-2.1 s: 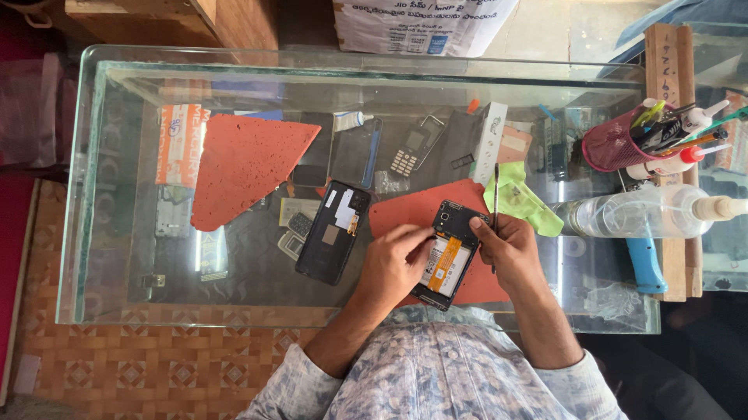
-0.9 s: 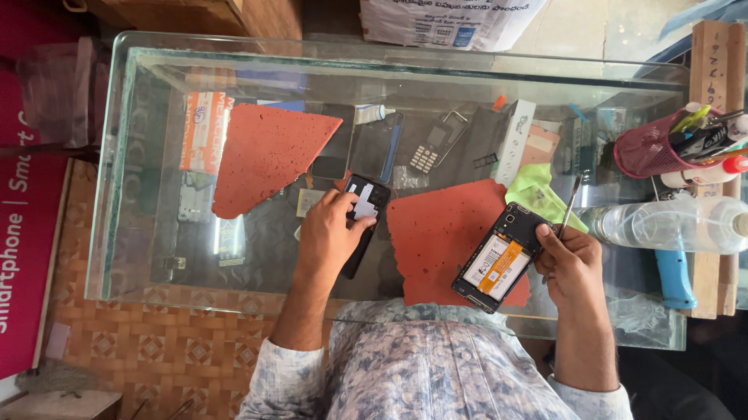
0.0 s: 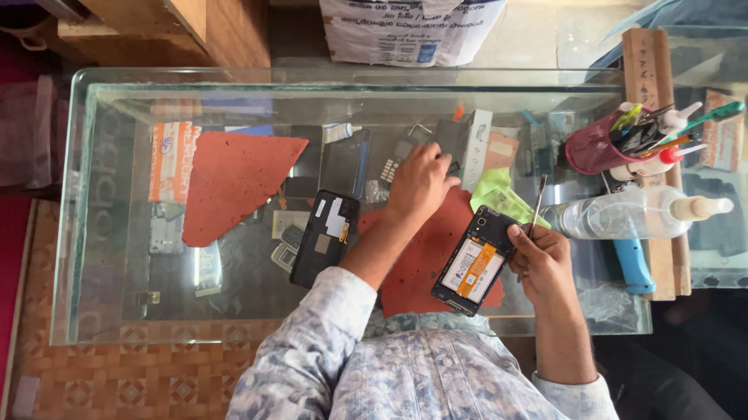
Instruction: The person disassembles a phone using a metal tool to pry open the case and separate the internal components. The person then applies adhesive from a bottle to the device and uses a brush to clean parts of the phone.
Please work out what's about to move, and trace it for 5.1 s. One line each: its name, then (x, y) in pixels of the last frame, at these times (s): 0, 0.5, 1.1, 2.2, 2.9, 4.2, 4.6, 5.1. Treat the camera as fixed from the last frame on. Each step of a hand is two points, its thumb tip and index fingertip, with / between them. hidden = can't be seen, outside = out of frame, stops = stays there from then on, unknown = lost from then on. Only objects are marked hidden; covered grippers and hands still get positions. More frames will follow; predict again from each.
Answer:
smartphone with its back removed: (477, 260) (473, 254) (457, 260) (442, 242) (448, 249) (449, 241) (441, 240) (424, 254)
thin metal tool: (536, 208) (531, 198) (514, 199) (545, 212) stops
bunch of coloured rubber bands: hidden hidden hidden hidden hidden hidden (529, 315) (490, 239)
left hand: (455, 176)/(450, 158) (436, 176)/(426, 165) (327, 223)/(322, 220) (432, 237)/(433, 219) (431, 240)/(431, 224) (429, 235)/(433, 216) (424, 233)/(431, 217) (412, 245)/(408, 233)
right hand: (517, 228)/(520, 243) (511, 218)/(510, 232) (495, 220)/(496, 234) (573, 339)/(562, 337) (537, 181)/(550, 152) (525, 228)/(534, 220) (519, 335)/(528, 320) (492, 249)/(495, 236)

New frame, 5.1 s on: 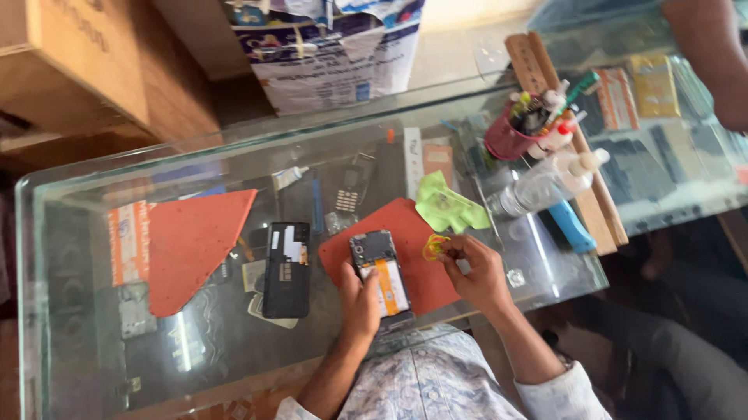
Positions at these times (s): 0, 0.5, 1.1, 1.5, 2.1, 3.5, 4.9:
smartphone with its back removed: (381, 275) (375, 280) (377, 279) (371, 273) (371, 273) (392, 310) (396, 291)
bunch of coloured rubber bands: (436, 247) (418, 234) stops
yellow rubber band: hidden hidden hidden (434, 251) (472, 297) (442, 282) (466, 245)
left hand: (375, 269)/(369, 258) (374, 289)/(353, 268) (372, 285)/(341, 271) (406, 288)/(379, 259) (423, 297)/(413, 282) (390, 282)/(427, 285) (382, 270)/(411, 267)
right hand: (446, 255)/(445, 243) (463, 233)/(458, 224) (447, 238)/(451, 237) (444, 254)/(441, 257) (493, 309)/(478, 296) (432, 292)/(433, 287) (467, 240)/(484, 196)

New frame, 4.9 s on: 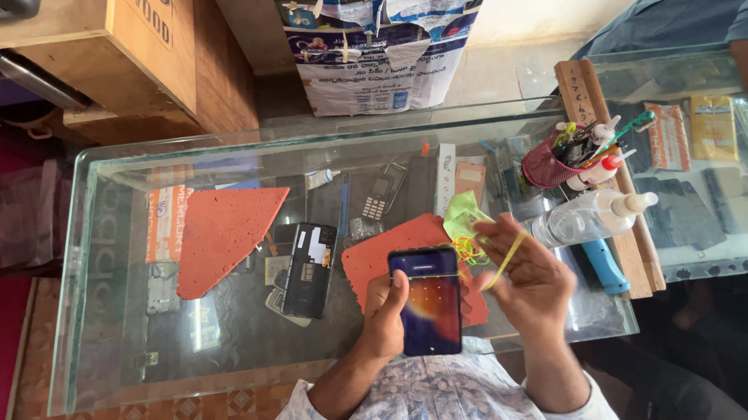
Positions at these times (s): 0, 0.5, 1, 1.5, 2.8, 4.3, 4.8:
smartphone with its back removed: (425, 301) (427, 319) (432, 322) (447, 338) (460, 335) (485, 338) (425, 303)
yellow rubber band: (500, 264) (450, 298) (447, 269) (458, 293) (469, 321) (478, 341) (438, 267)
left hand: (411, 278)/(440, 279) (448, 290)/(455, 317) (416, 266)/(465, 287) (405, 282)/(479, 296) (411, 317)/(482, 320) (429, 352)/(467, 329) (403, 254)/(460, 282)
right hand: (501, 258)/(524, 216) (463, 312)/(458, 291) (490, 259)/(491, 250) (506, 272)/(511, 274) (516, 317)/(535, 295) (515, 346)/(495, 331) (463, 259)/(451, 250)

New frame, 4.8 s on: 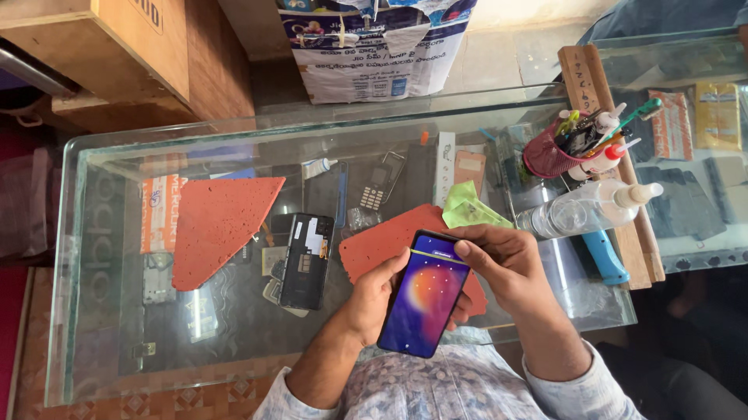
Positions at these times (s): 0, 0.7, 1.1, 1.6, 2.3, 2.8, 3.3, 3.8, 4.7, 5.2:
smartphone with its back removed: (424, 294) (370, 263) (400, 272) (339, 270) (452, 289) (450, 285) (400, 257) (406, 259) (453, 297) (430, 279)
yellow rubber band: (438, 257) (365, 222) (399, 236) (333, 238) hidden hidden (395, 208) (402, 212) (429, 229) (443, 238)
yellow-green rubber band: hidden hidden (474, 241) (491, 266) (453, 269) (449, 269) (490, 260) (478, 266) (449, 304) (426, 266)
left hand: (403, 244)/(460, 272) (352, 238)/(393, 233) (387, 259)/(423, 248) (307, 264)/(367, 256) (447, 277)/(433, 315) (461, 293)/(444, 299) (358, 229)/(425, 240) (368, 237)/(426, 235) (462, 304)/(458, 296) (429, 254)/(443, 273)
right hand: (464, 248)/(451, 239) (464, 245)/(465, 230) (459, 237)/(465, 238) (700, 288)/(658, 302) (458, 300)/(455, 283) (459, 297)/(461, 260) (643, 301)/(619, 299) (593, 296)/(558, 308) (447, 328)/(441, 289) (450, 283)/(446, 272)

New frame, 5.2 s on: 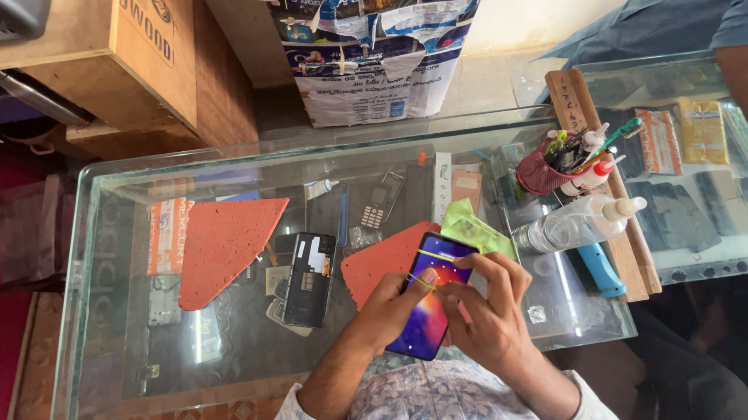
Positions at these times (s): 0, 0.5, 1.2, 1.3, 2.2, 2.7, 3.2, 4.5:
smartphone with its back removed: (430, 296) (422, 299) (412, 286) (394, 278) (372, 283) (402, 281) (412, 322) (416, 301)
yellow rubber band: (442, 257) (435, 252) (424, 247) (397, 238) (365, 251) (384, 249) (362, 332) (422, 346)
yellow-green rubber band: (425, 283) (436, 280) (415, 275) (395, 265) (372, 278) (398, 275) (398, 325) (418, 318)
red rubber band: hidden hidden hidden hidden (437, 293) (467, 292) (471, 303) (475, 266)
left hand: (428, 272)/(443, 291) (393, 264)/(450, 285) (371, 249)/(434, 274) (341, 243)/(421, 261) (333, 268)/(400, 275) (405, 288)/(427, 264) (427, 333)/(409, 264) (378, 253)/(441, 269)
right hand: (449, 300)/(445, 289) (467, 301)/(467, 289) (497, 272)/(493, 269) (500, 255)/(502, 249) (512, 308)/(481, 315) (460, 307)/(448, 282) (455, 312)/(459, 299) (635, 281)/(606, 296)

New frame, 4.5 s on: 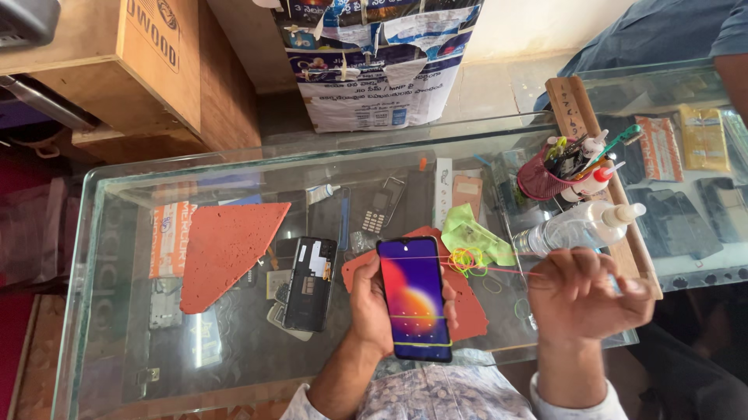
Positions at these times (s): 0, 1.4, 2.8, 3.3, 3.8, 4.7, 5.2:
smartphone with its back removed: (415, 300) (431, 319) (426, 313) (409, 295) (412, 307) (400, 295) (405, 296)
yellow rubber band: (421, 344) (420, 357) (418, 353) (413, 334) (409, 347) (407, 329) (408, 331)
yellow-green rubber band: (417, 316) (427, 336) (422, 330) (410, 309) (409, 323) (402, 306) (405, 310)
red rubber band: (473, 265) (441, 289) (432, 277) (406, 252) (414, 270) (395, 257) (402, 258)
left hand: (376, 252)/(439, 268) (438, 284)/(454, 307) (400, 271)/(452, 287) (381, 261)/(421, 266) (377, 267)/(407, 269) (364, 259)/(422, 270) (371, 260)/(424, 266)
right hand: (632, 279)/(603, 294) (465, 301)/(461, 289) (470, 285)/(469, 278) (479, 302)/(474, 289) (489, 309)/(484, 297) (483, 278)/(480, 265) (483, 274)/(483, 255)

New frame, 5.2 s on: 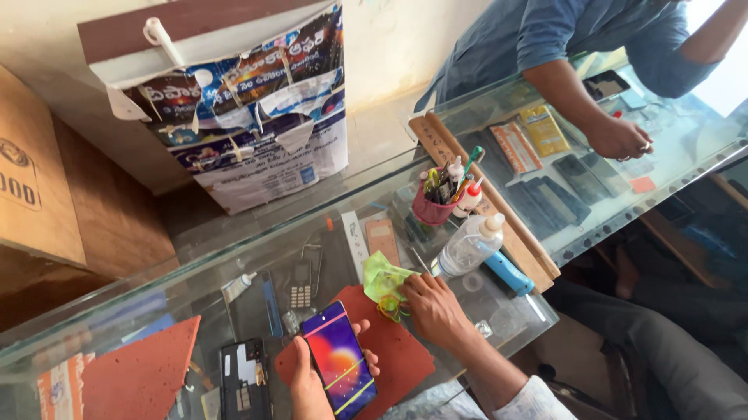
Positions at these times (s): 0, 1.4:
smartphone with its back removed: (339, 362) (268, 387)
yellow rubber band: (353, 397) (291, 417)
yellow-green rubber band: (344, 376) (276, 400)
red rubber band: (325, 324) (246, 357)
left hand: (293, 339)/(349, 323) (208, 389)/(279, 348)
right hand: (407, 307)/(401, 289) (560, 267)/(550, 286)

